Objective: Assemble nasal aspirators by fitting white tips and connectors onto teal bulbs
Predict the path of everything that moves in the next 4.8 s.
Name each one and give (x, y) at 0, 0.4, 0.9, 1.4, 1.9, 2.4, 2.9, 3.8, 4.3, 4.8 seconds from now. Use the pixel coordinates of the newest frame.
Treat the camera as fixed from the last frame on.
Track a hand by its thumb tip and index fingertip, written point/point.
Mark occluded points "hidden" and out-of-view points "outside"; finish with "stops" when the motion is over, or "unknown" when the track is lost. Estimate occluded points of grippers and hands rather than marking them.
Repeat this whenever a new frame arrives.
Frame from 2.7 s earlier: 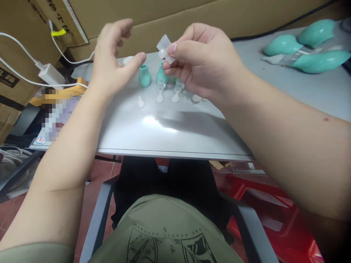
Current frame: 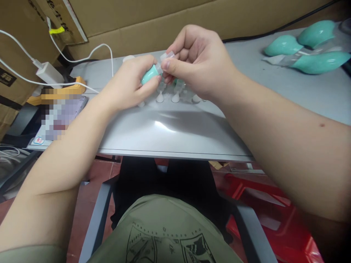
clear plastic connector: (165, 62) (164, 62) (162, 69) (161, 63) (144, 53) (154, 67) (153, 66) (152, 70) (152, 72) (152, 75)
teal rubber bulb: (150, 75) (150, 75) (148, 79) (147, 74) (131, 63) (138, 74) (137, 73) (137, 75) stops
white cone tip: (142, 104) (142, 104) (142, 104) (142, 104) (152, 84) (166, 57) (165, 63) (163, 68) (162, 71) (162, 76)
left hand: (155, 78)/(153, 83) (155, 80)/(147, 82) (155, 84)/(153, 87) (163, 74)/(153, 78) (152, 57)/(139, 66) (167, 72)/(151, 79) (154, 78)/(146, 80) (162, 77)/(144, 82) (153, 78)/(149, 82) (156, 82)/(145, 87)
right hand: (150, 65)/(172, 57) (147, 65)/(169, 60) (150, 77)/(165, 64) (151, 73)/(164, 61) (146, 106)/(147, 110) (159, 61)/(162, 51) (157, 66)/(161, 64) (163, 73)/(156, 74) (162, 73)/(167, 80) (161, 77)/(178, 81)

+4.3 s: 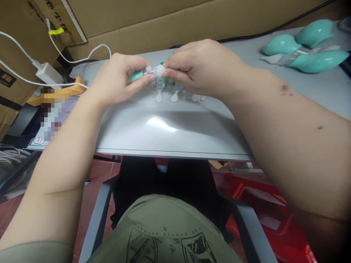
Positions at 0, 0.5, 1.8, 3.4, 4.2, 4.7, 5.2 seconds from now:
clear plastic connector: (151, 72) (151, 75) (150, 79) hidden (141, 56) stops
teal rubber bulb: (136, 76) (135, 78) (137, 82) hidden (144, 68) stops
white cone tip: (160, 71) (160, 76) (159, 80) hidden (140, 43) stops
left hand: (151, 78)/(148, 82) (155, 82)/(144, 86) (157, 88)/(143, 89) unknown
right hand: (160, 72)/(166, 80) (159, 77)/(177, 81) (159, 83)/(179, 83) (164, 53)/(173, 61) (164, 97)/(167, 97) (168, 98)/(167, 101) (166, 99)/(169, 103)

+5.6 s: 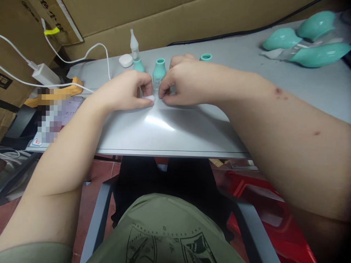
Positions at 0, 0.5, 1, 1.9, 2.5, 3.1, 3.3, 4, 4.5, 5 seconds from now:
white cone tip: (150, 98) (146, 73) (151, 74) (153, 67) (153, 66) (155, 66) (154, 65) (151, 69) (151, 69) (151, 66)
left hand: (149, 105)/(146, 98) (154, 79)/(149, 74) (157, 83)/(152, 75) (164, 76)/(157, 71) (167, 77)/(162, 67) (165, 67)/(163, 65) (161, 67)/(160, 65) (163, 80)/(164, 71) (166, 80)/(162, 69) (167, 76)/(161, 68)
right hand: (169, 98)/(165, 103) (166, 70)/(159, 68) (156, 72)/(155, 65) (159, 66)/(151, 65) (145, 69)/(159, 64) (143, 65)/(164, 65) (144, 72)/(164, 61) (138, 58)/(159, 65) (139, 59)/(161, 66) (141, 56)/(160, 65)

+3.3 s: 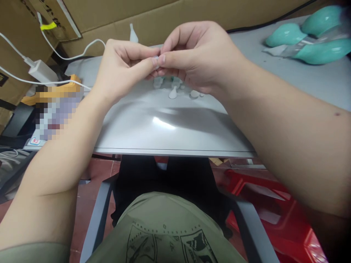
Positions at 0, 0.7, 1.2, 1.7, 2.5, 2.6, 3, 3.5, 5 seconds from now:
white cone tip: (156, 60) (153, 64) (152, 63) (152, 61) (154, 91) stops
clear plastic connector: (158, 83) (158, 83) (158, 83) (158, 83) (158, 83) (158, 83) (156, 79) (143, 55) (152, 61)
left hand: (163, 62)/(162, 60) (165, 75)/(166, 65) (168, 75)/(164, 63) (169, 71)/(163, 63) (160, 94)/(160, 84) (161, 84)/(158, 79) (153, 84)/(157, 78) (151, 48)/(147, 42) (159, 59)/(160, 51)
right hand: (146, 66)/(167, 55) (139, 51)/(162, 59) (141, 51)/(163, 60) (142, 49)/(162, 60) (165, 91)/(170, 89) (164, 91)/(168, 91) (165, 88)/(166, 91) (167, 72)/(165, 71) (150, 64)/(163, 61)

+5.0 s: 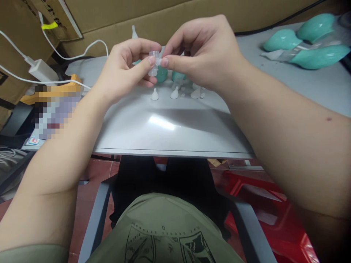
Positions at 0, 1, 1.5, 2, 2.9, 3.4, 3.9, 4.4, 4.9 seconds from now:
clear plastic connector: (154, 63) (155, 59) (158, 61) (158, 61) (160, 60) (158, 56) (178, 31) (174, 57) (177, 40)
teal rubber bulb: (161, 74) (161, 74) (161, 74) (161, 74) (161, 74) (161, 74) (161, 74) (160, 71) (148, 68)
left hand: (161, 61)/(162, 53) (159, 57)/(164, 42) (165, 62)/(169, 50) (163, 65)/(164, 54) (154, 63)/(161, 34) (155, 57)/(156, 27) (161, 70)/(162, 48) (163, 74)/(157, 66) (162, 64)/(152, 61)
right hand: (151, 65)/(165, 63) (154, 71)/(153, 46) (159, 65)/(154, 59) (154, 65)/(152, 62) (152, 68)/(155, 72) (154, 63)/(154, 70) (186, 21)/(185, 43) (174, 36)/(174, 46) (183, 31)/(181, 27)

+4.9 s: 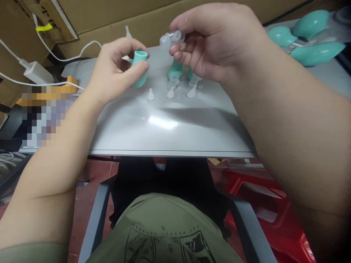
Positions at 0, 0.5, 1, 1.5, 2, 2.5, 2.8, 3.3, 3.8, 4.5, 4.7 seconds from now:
clear plastic connector: (171, 39) (160, 58) (162, 57) (158, 58) (156, 58) (155, 52) (156, 56) (155, 60) (155, 64) (146, 41) (129, 36)
teal rubber bulb: (139, 69) (134, 65) (141, 72) (143, 66) (144, 63) (143, 59) (145, 61) (147, 65) (147, 67) (131, 56) (123, 63)
left hand: (156, 64)/(147, 61) (158, 69)/(146, 68) (158, 79)/(150, 77) (152, 70)/(155, 65) (144, 73)/(152, 63) (149, 66)/(150, 61) (148, 70)/(149, 64) (146, 74)/(150, 67) (149, 77)/(152, 69) (156, 37)/(144, 61) (137, 23)/(137, 49)
right hand: (177, 30)/(174, 27) (159, 42)/(162, 50) (162, 40)/(161, 48) (159, 48)/(152, 55) (152, 46)/(161, 53) (146, 37)/(162, 49) (146, 44)/(164, 57) (142, 46)/(164, 64) (144, 53)/(162, 63) (151, 42)/(161, 53) (153, 71)/(152, 73)

